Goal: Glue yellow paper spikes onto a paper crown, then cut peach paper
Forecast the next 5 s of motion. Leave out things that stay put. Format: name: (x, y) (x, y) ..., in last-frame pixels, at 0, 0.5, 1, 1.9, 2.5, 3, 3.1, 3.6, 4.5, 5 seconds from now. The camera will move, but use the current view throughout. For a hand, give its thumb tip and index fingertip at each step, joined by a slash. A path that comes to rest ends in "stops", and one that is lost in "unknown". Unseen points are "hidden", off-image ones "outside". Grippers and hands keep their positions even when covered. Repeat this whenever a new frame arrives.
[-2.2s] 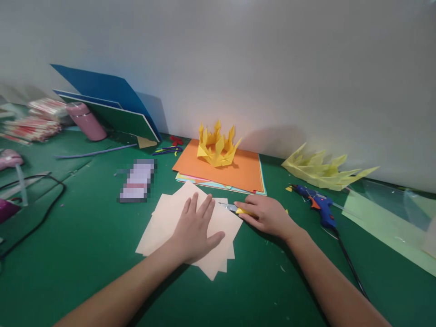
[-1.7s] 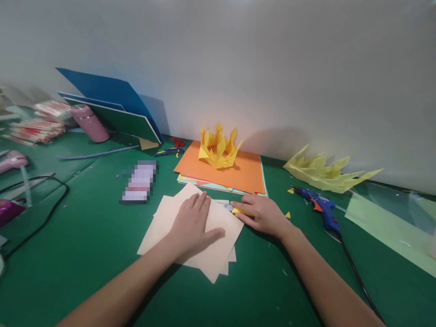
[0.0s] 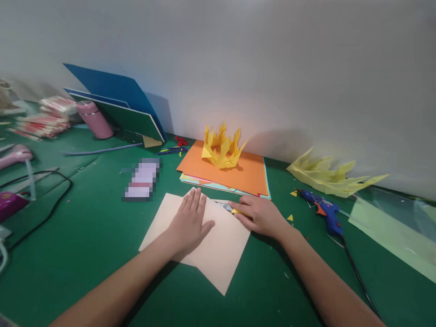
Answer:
yellow-handled knife: (237, 213) (225, 205) (218, 198) (248, 191) stops
stack of large peach paper sheets: (211, 246) (211, 246) (211, 246) (207, 247) (203, 247) (209, 255) (209, 255) (208, 252) (208, 257) (208, 257)
peach paper sheet: hidden hidden hidden hidden (205, 244) (210, 250) (210, 250) (209, 239) (217, 209) (223, 219)
left hand: (213, 220)/(204, 197) (213, 220)/(206, 197) (213, 220)/(204, 197) (206, 215)/(197, 187) (178, 202)/(178, 205) (189, 205)/(189, 210) (191, 205)/(190, 211) (189, 196)/(193, 204) (197, 191)/(199, 195) (208, 195)/(216, 209)
right hand: (235, 213)/(228, 205) (222, 204)/(217, 196) (215, 199)/(211, 191) (221, 218)/(215, 203) (224, 219)/(220, 196) (243, 239)/(228, 214) (240, 238)/(227, 211) (235, 213)/(227, 204) (255, 189)/(235, 185) (229, 204)/(234, 184)

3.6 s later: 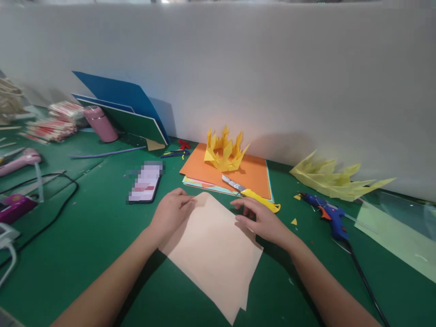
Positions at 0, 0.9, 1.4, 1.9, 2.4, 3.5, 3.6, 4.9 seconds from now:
peach paper sheet: (213, 243) (220, 212) (227, 222) (229, 225) stops
left hand: (193, 199)/(196, 206) (200, 194)/(202, 198) (211, 198)/(220, 212) (217, 212)/(208, 222) (220, 212)/(209, 223) (221, 211)/(206, 224) (220, 212)/(206, 225) (220, 209)/(210, 213)
right hand: (238, 217)/(231, 208) (258, 192)/(238, 189) (232, 207)/(237, 187) (231, 211)/(239, 188) (230, 211)/(240, 188) (230, 211)/(228, 208) stops

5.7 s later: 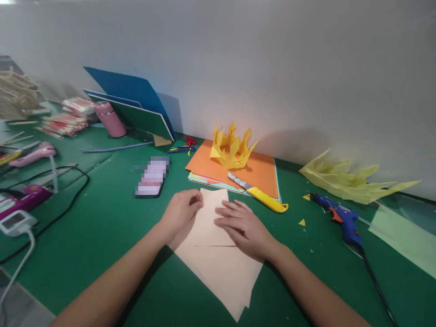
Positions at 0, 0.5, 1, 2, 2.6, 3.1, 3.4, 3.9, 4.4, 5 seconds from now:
yellow-handled knife: (257, 193) (257, 193) (257, 193) (257, 193) (257, 193) (257, 193) (257, 193) (256, 191) (256, 197) (256, 226)
stack of large peach paper sheets: (218, 258) (218, 258) (218, 258) (218, 258) (218, 258) (217, 256) (218, 254) (221, 250) (217, 249) (215, 249)
peach paper sheet: (213, 219) (213, 219) (213, 219) (214, 219) (213, 218) (210, 219) (208, 221) (206, 222) (202, 220) (200, 218)
left hand: (202, 202)/(203, 207) (202, 206)/(204, 207) (200, 207)/(203, 213) (212, 223)/(225, 211) (214, 220)/(224, 208) (211, 223)/(227, 212) (219, 218)/(226, 215) (220, 217)/(222, 201) (218, 247)/(222, 209) (212, 216)/(210, 206)
right hand: (225, 225)/(212, 225) (225, 226)/(214, 227) (225, 226)/(213, 226) (223, 225)/(225, 197) (225, 234)/(236, 231) (231, 248)/(242, 252) (233, 245)/(242, 250) (254, 209)/(249, 201) (268, 207)/(260, 188) (273, 228)/(250, 219)

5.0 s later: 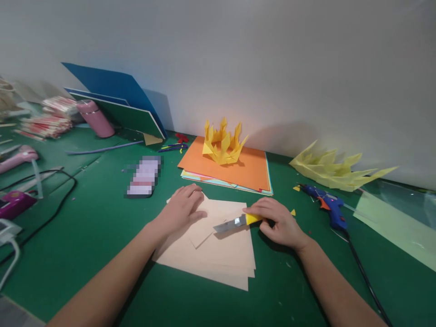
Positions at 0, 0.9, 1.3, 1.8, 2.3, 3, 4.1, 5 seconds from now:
yellow-handled knife: (249, 219) (252, 224) (251, 225) (247, 226) (245, 226) (246, 231) (241, 220) (229, 210)
left hand: (206, 213)/(203, 202) (208, 220)/(210, 212) (206, 238)/(208, 221) (213, 220)/(214, 204) (213, 216)/(211, 210) (215, 217)/(211, 206) (216, 218)/(209, 196) (216, 219)/(198, 191)
right hand: (265, 220)/(242, 212) (269, 226)/(247, 215) (268, 225)/(246, 217) (262, 227)/(241, 219) (246, 229)/(239, 219) (246, 232)/(237, 223) (240, 222)/(232, 214) (227, 210)/(221, 203)

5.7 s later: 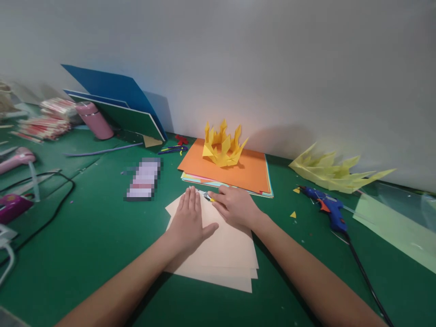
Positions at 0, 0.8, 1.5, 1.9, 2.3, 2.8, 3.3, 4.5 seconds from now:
yellow-handled knife: (216, 203) (235, 192) (242, 193) stops
stack of large peach paper sheets: (213, 246) (213, 246) (213, 243) (220, 233) (236, 208) (231, 204) (232, 203) (225, 210)
peach paper sheet: (194, 218) (192, 219) (192, 218) (189, 219) (186, 223) (177, 235) stops
right hand: (214, 202)/(208, 195) (234, 201)/(228, 195) (236, 219)/(243, 186) (243, 208)/(265, 178) (263, 196)/(295, 174) (263, 194)/(291, 177) (246, 202)/(244, 196) (259, 198)/(253, 186)

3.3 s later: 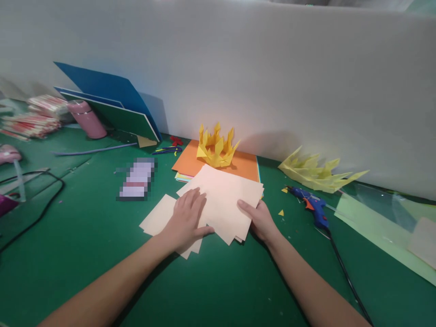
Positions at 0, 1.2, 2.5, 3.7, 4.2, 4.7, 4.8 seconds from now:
stack of large peach paper sheets: (223, 202) (216, 208) (210, 247) (218, 275) stops
peach paper sheet: hidden (217, 204) (209, 238) (205, 230) (205, 231) (214, 217) (218, 219)
left hand: (214, 228)/(207, 196) (193, 191)/(183, 183) (192, 200)/(190, 192) (198, 222)/(200, 215) (202, 207)/(200, 214) (207, 203)/(200, 208) (210, 205)/(202, 210)
right hand: (237, 201)/(236, 195) (249, 197)/(244, 186) (232, 225)/(225, 229) (229, 214)/(235, 218) (230, 216)/(235, 220) (244, 207)/(235, 191) (237, 214)/(229, 194)

